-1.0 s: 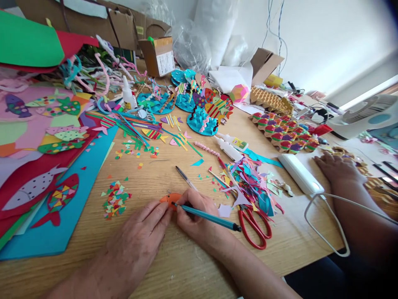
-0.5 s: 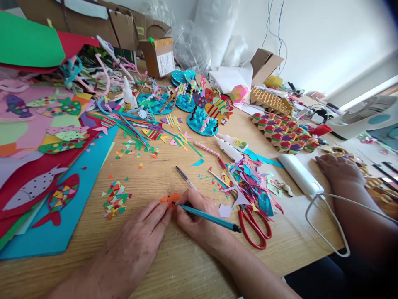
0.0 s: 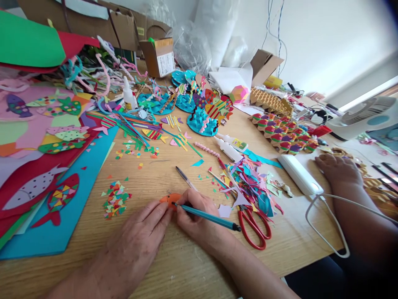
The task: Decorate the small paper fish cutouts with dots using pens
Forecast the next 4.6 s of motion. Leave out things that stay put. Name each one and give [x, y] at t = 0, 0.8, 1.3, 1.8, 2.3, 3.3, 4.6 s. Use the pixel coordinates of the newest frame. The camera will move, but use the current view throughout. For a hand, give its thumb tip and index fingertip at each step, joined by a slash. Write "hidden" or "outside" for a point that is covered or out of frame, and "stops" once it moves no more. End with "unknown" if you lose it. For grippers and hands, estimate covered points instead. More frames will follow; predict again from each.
blue marker pen: [210, 218] [210, 218] [210, 218] [248, 229] [202, 173] [219, 190] [219, 190]
clear pen with red cap: [228, 173] [228, 173] [228, 173] [228, 173] [228, 173] [230, 171] [207, 240]
left hand: [153, 226]/[172, 209] [153, 227]/[173, 211] [152, 227]/[172, 210] [155, 225]/[173, 212] [150, 226]/[178, 215] [149, 226]/[173, 216] [144, 224]/[169, 212]
right hand: [183, 207]/[180, 210] [183, 208]/[181, 210] [182, 208]/[181, 210] [212, 196]/[205, 195] [204, 183]/[203, 190] [234, 174]/[233, 176] [185, 221]/[182, 224]

